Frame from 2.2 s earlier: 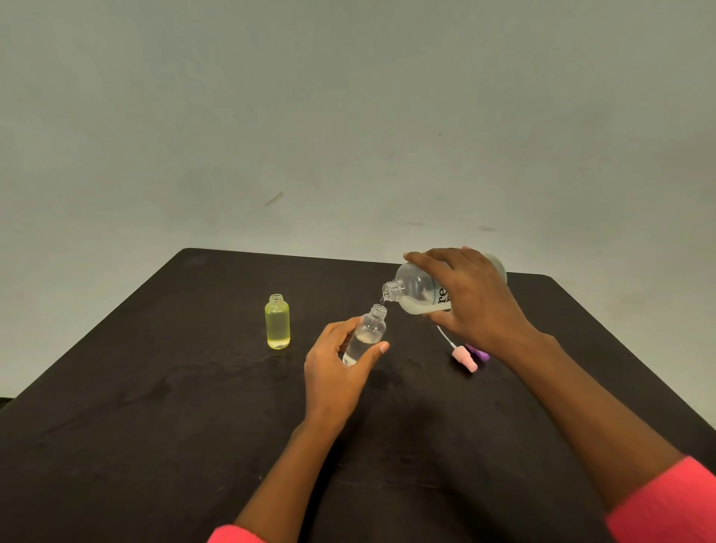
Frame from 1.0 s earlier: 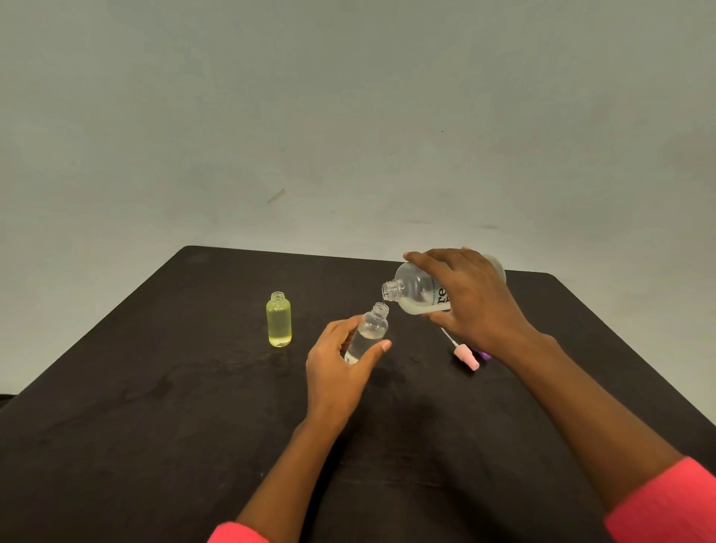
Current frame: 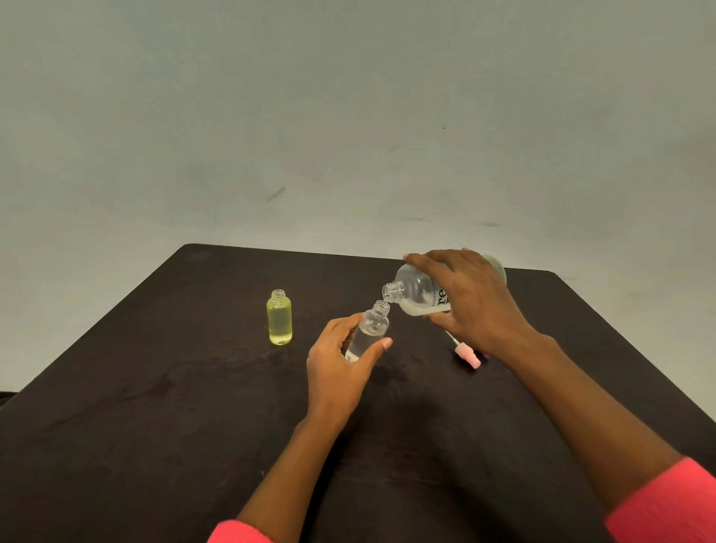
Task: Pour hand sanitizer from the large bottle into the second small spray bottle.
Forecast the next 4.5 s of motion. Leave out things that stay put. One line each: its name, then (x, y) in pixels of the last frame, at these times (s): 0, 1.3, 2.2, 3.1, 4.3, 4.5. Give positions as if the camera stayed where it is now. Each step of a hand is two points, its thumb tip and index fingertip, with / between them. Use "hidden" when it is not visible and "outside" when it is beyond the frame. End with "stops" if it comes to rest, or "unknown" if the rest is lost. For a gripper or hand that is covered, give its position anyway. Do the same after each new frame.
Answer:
large clear hand sanitizer bottle: (443, 287) (437, 288) (439, 291) (436, 290) (432, 295) (419, 307)
right hand: (430, 315)/(412, 258) (431, 315)/(408, 260) (426, 320)/(409, 262) (426, 318)/(408, 262) (414, 320)/(403, 260) (399, 335)/(402, 269)

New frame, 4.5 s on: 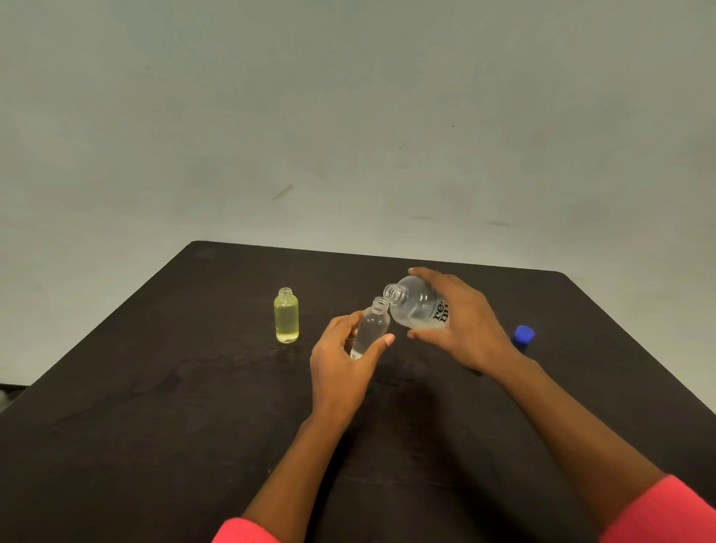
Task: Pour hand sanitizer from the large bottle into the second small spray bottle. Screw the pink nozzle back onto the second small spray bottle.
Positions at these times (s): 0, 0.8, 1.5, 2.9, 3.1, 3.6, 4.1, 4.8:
small clear spray bottle: (370, 329) (352, 330) (342, 327) (344, 325) (345, 326) (347, 328) (351, 327) (355, 330)
pink spray nozzle: (476, 356) (476, 356) (476, 356) (404, 286) (404, 288) (362, 306) (370, 301) (368, 307)
left hand: (391, 336)/(369, 310) (369, 335)/(351, 310) (356, 331)/(347, 313) (359, 331)/(340, 305) (360, 331)/(338, 304) (361, 333)/(348, 305) (365, 333)/(353, 305) (373, 332)/(356, 305)
right hand: (406, 335)/(410, 269) (399, 323)/(429, 285) (453, 321)/(483, 296) (397, 290)/(399, 273) (395, 293)/(396, 278) (360, 318)/(347, 294) (349, 282)/(365, 272) (367, 314)/(356, 299)

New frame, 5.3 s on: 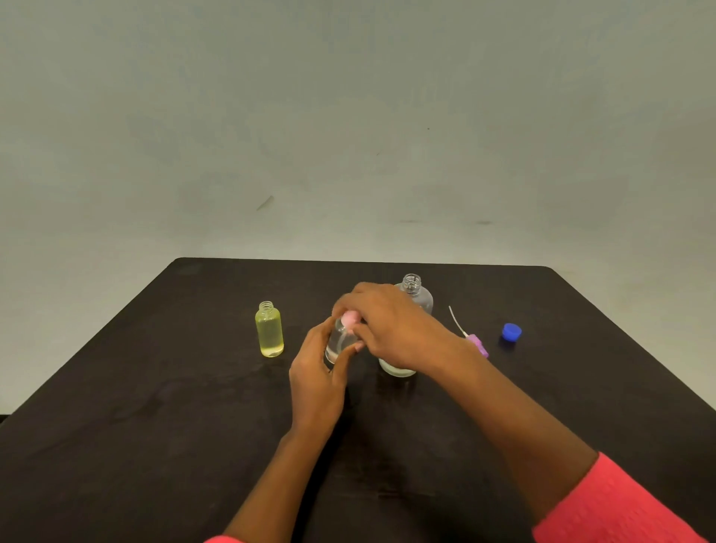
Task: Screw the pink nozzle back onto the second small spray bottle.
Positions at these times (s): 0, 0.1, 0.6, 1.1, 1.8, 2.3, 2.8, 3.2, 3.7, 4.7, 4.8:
pink spray nozzle: (351, 319) (352, 320) (357, 313) (352, 317) (359, 318) (365, 321) (369, 323) (367, 322) (369, 318) (332, 308) (334, 306)
left hand: (358, 344)/(342, 317) (358, 345)/(343, 318) (357, 344)/(342, 316) (352, 345)/(340, 317) (354, 346)/(342, 316) (354, 351)/(339, 316) (353, 353)/(340, 317) (355, 351)/(341, 316) (357, 348)/(341, 316) (343, 338)/(321, 318) (345, 335)/(323, 316)
right hand: (349, 333)/(332, 315) (349, 334)/(335, 317) (346, 314)/(342, 301) (342, 325)/(338, 312) (349, 322)/(349, 312) (358, 312)/(359, 314) (367, 318)/(363, 315) (358, 324)/(355, 313) (353, 316)/(359, 315) (420, 301)/(409, 287) (444, 294)/(436, 278)

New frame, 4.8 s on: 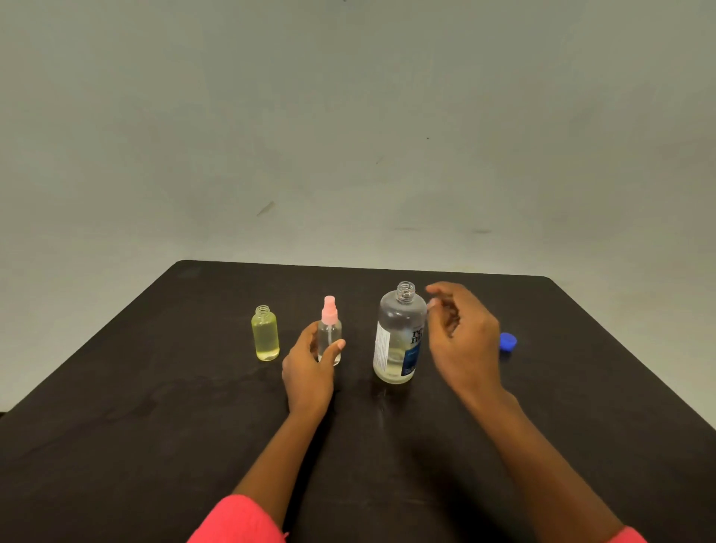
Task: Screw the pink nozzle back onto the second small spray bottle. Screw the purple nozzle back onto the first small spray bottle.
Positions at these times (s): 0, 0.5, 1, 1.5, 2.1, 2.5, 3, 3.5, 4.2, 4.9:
small yellow spray bottle: (265, 335) (265, 335) (267, 334) (283, 334) (302, 330) (329, 341) (334, 343) (338, 345) (336, 347) (342, 346)
purple spray nozzle: hidden (458, 353) (455, 273) (354, 313) (356, 316) (351, 331) (356, 329) (366, 330) stops
left hand: (340, 340)/(319, 321) (320, 339)/(293, 316) (275, 331)/(255, 320) (293, 346)/(276, 317) (307, 347)/(293, 314) (337, 345)/(325, 313) (342, 354)/(331, 320) (345, 357)/(336, 322) stops
right hand: (437, 302)/(429, 286) (459, 359)/(456, 344) (445, 277)/(457, 253) (347, 319)/(340, 299) (348, 318)/(342, 303) (340, 332)/(337, 315) (345, 308)/(352, 311) (343, 325)/(365, 332) (347, 340)/(344, 310) (355, 321)/(367, 325)

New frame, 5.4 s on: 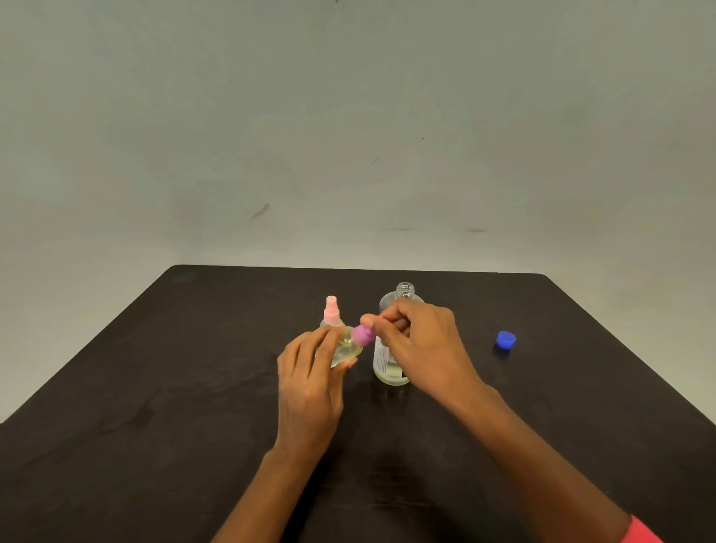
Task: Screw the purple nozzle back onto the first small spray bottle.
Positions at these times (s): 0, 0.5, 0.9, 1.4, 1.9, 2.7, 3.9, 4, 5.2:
purple spray nozzle: (366, 334) (366, 332) (368, 332) (357, 328) (359, 340) (357, 349) (354, 352) (359, 344) (354, 351)
right hand: (363, 316)/(375, 334) (351, 336)/(355, 324) (349, 346)/(346, 324) (342, 339)/(341, 316) (340, 345)/(352, 342) (348, 353)/(348, 349) (356, 341)/(369, 353) (352, 347)/(353, 340) (352, 329)/(370, 365)

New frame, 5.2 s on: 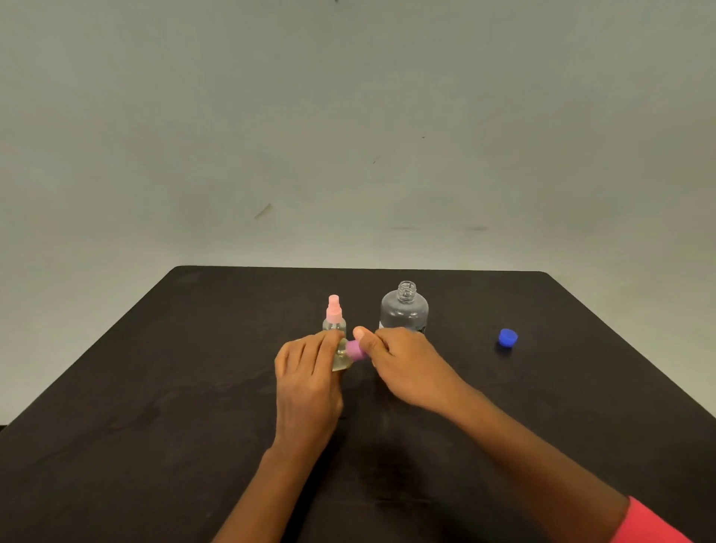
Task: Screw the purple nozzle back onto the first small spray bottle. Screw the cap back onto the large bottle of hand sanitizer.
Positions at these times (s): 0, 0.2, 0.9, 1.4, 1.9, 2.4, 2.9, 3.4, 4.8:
small yellow spray bottle: (339, 357) (338, 356) (345, 364) (345, 361) (343, 362) (343, 361) (342, 361) (291, 351) (302, 340)
purple spray nozzle: (357, 349) (360, 344) (364, 355) (364, 352) (362, 352) (361, 353) (366, 351) (295, 323) (298, 309)
blue bottle cap: (507, 337) (507, 337) (507, 337) (507, 337) (507, 337) (507, 337) (507, 337) hidden (496, 347)
left hand: (348, 358)/(341, 334) (349, 360)/(345, 328) (357, 370)/(354, 338) (358, 365)/(354, 334) (354, 365)/(350, 334) (348, 360)/(344, 333) (353, 365)/(349, 336) (314, 345)/(288, 323) (442, 339)/(384, 277)
right hand: (355, 328)/(373, 363) (356, 345)/(373, 349) (362, 345)/(375, 356) (366, 345)/(380, 357) (359, 345)/(377, 357) (363, 331)/(377, 360) (355, 350)/(375, 359) (442, 294)/(441, 285) (482, 351)/(498, 332)

